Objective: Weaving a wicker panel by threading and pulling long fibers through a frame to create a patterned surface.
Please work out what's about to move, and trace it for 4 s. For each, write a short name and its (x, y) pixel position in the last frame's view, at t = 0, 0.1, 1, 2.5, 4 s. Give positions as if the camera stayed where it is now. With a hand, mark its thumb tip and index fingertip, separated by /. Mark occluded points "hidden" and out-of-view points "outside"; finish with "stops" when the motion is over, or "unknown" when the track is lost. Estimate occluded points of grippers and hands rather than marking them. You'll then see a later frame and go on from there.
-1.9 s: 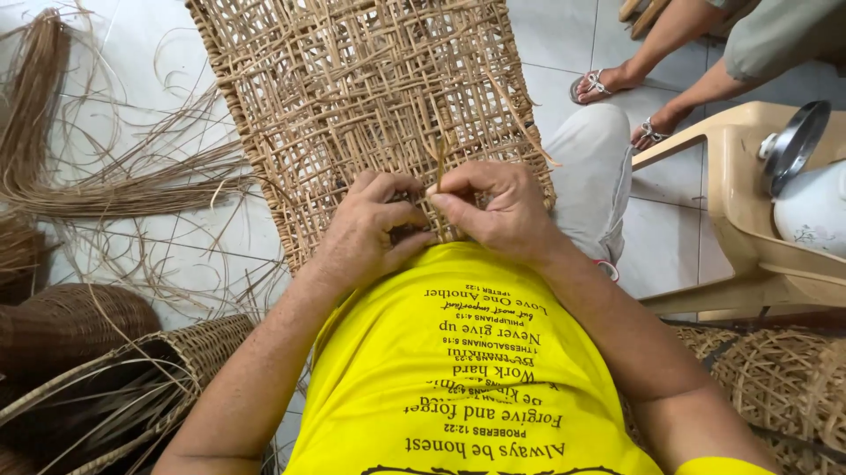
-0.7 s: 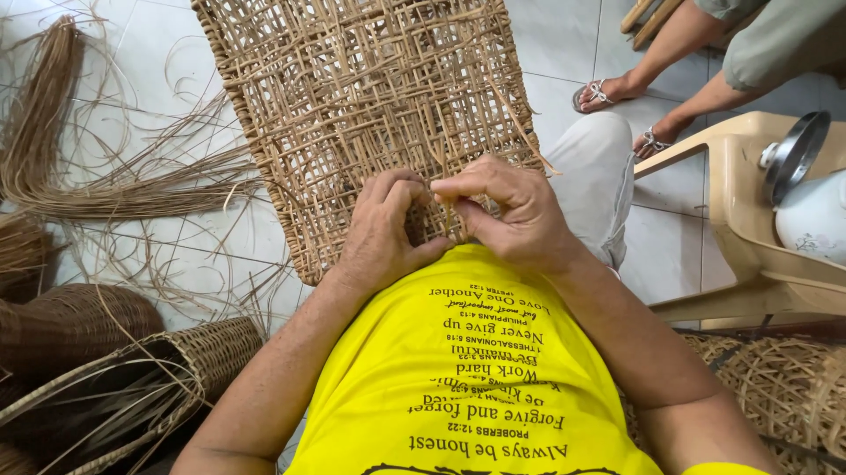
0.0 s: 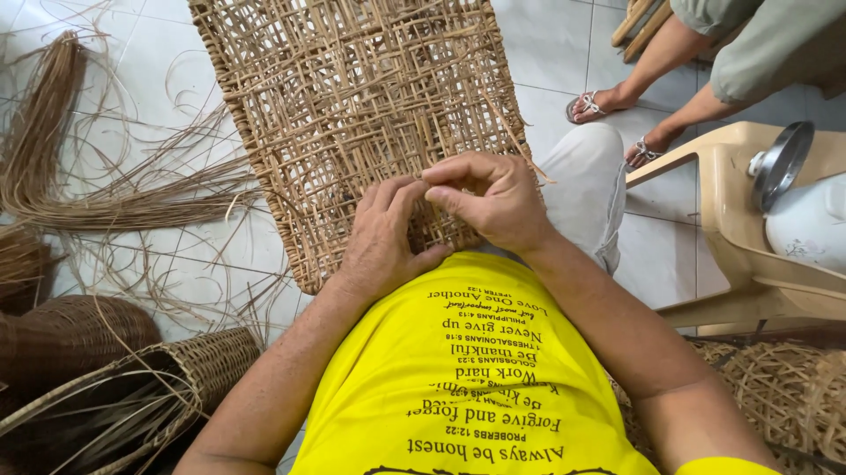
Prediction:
thin wicker strand: (423, 178) (423, 177) (433, 173) (439, 199) (453, 248)
left hand: (445, 254)/(431, 188) (445, 254)/(431, 187) (446, 255)/(434, 188) (443, 255)/(424, 179) (446, 252)/(426, 228)
right hand: (434, 196)/(426, 174) (421, 194)/(417, 167) (423, 138)/(409, 128) (442, 215)/(428, 216) (453, 229)/(444, 235)

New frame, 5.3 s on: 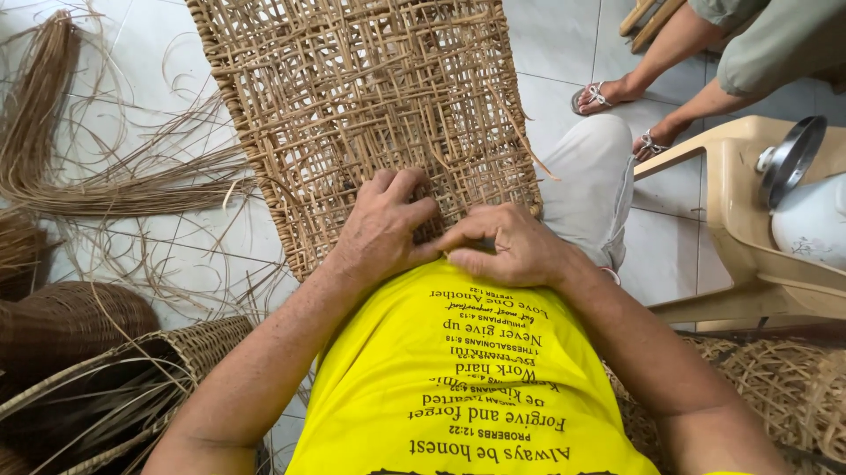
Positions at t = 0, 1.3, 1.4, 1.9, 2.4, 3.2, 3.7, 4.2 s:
thin wicker strand: (447, 247) (464, 185) (462, 185) (465, 166) (434, 180) (458, 240) stops
left hand: (451, 244)/(425, 218) (441, 248)/(425, 226) (446, 248)/(422, 222) (447, 243)/(413, 201) (447, 243)/(415, 205) (449, 246)/(422, 197) (447, 244)/(423, 205) (451, 244)/(427, 210)
right hand: (453, 249)/(437, 249) (470, 157)/(459, 173) (464, 159)/(455, 173) (454, 190)/(451, 163) (444, 195)/(432, 180) (474, 233)/(458, 230) (460, 213)/(451, 210) (458, 223)/(447, 222)

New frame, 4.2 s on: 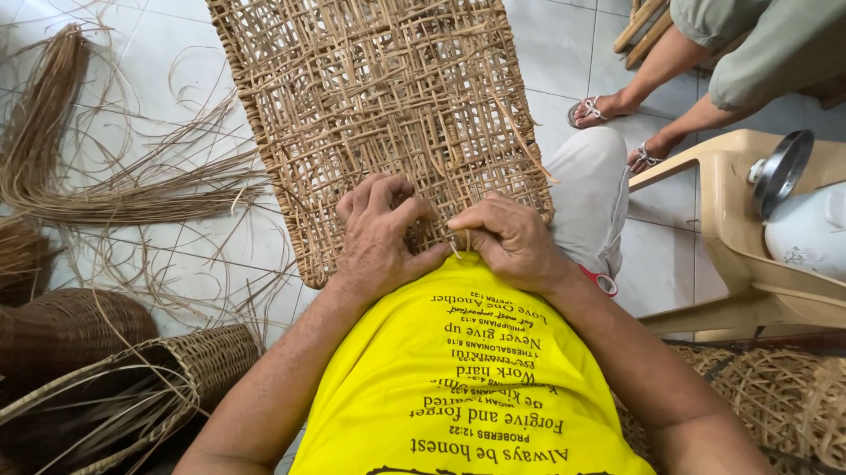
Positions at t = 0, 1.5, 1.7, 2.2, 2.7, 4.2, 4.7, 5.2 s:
thin wicker strand: (460, 244) (459, 258) (459, 260) (457, 259) (470, 260) (464, 257) stops
left hand: (452, 250)/(430, 217) (451, 250)/(431, 216) (451, 254)/(433, 213) (443, 254)/(427, 225) (444, 259)/(432, 219) (461, 188)/(472, 193) (449, 202)/(450, 202) (450, 213)/(445, 211)
right hand: (460, 229)/(449, 228) (455, 252)/(455, 259) (453, 255)/(454, 260) (458, 255)/(454, 260) (455, 250)/(444, 255) (463, 192)/(456, 191) (452, 201)/(449, 213) (450, 206)/(448, 219)

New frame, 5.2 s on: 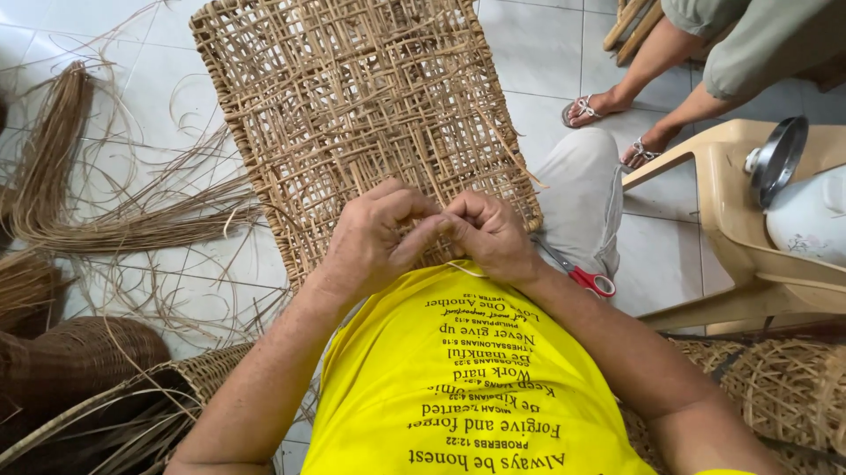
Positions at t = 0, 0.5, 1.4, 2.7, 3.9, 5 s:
thin wicker strand: (456, 261) (391, 214) (438, 182) (457, 163) (445, 175) (471, 238)
left hand: (439, 223)/(435, 221) (364, 134)/(361, 144) (426, 259)/(419, 226) (444, 264)/(450, 225) (465, 246)/(433, 230) (457, 251)/(438, 232)
right hand: (439, 216)/(438, 228) (440, 225)/(427, 208) (431, 202)/(434, 214) (453, 183)/(453, 195) (452, 176)/(445, 180) (482, 240)/(480, 239)

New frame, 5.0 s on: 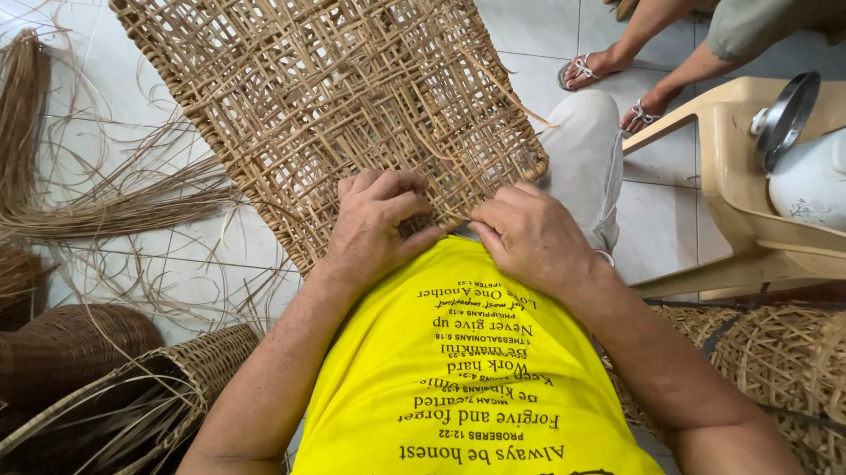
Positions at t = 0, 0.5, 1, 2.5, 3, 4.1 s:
right hand: (473, 221)/(472, 219) (454, 205)/(463, 217) (451, 200)/(456, 213) (480, 218)/(492, 241) (459, 235)/(494, 253) (473, 237)/(496, 257)

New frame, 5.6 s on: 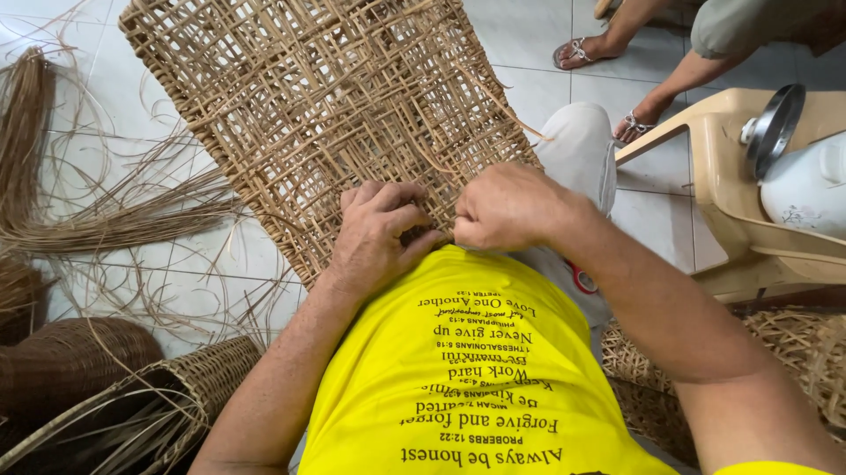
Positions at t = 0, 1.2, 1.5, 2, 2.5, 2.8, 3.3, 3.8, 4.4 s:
woven wicker panel: (330, 116) (332, 118) (324, 116) (328, 116) (341, 121) (333, 118) (335, 119) (363, 124) (349, 124)
thin wicker strand: (449, 235) (451, 236) (449, 237) (448, 221) (439, 206) (410, 173) (404, 156) (390, 163) (403, 163)
left hand: (442, 237)/(427, 227) (441, 235)/(429, 207) (436, 236)/(429, 210) (443, 219)/(425, 214) (424, 190)/(417, 182) (384, 134)/(379, 136) (366, 101)/(355, 90) (337, 99)/(324, 88) (357, 102)/(360, 86)
right hand: (454, 224)/(496, 235) (449, 237)/(481, 255) (447, 240)/(479, 254) (451, 241)/(484, 254) (448, 233)/(471, 244) (454, 242)/(465, 243) (460, 240)/(461, 232) (449, 232)/(460, 217) (460, 234)/(462, 216)

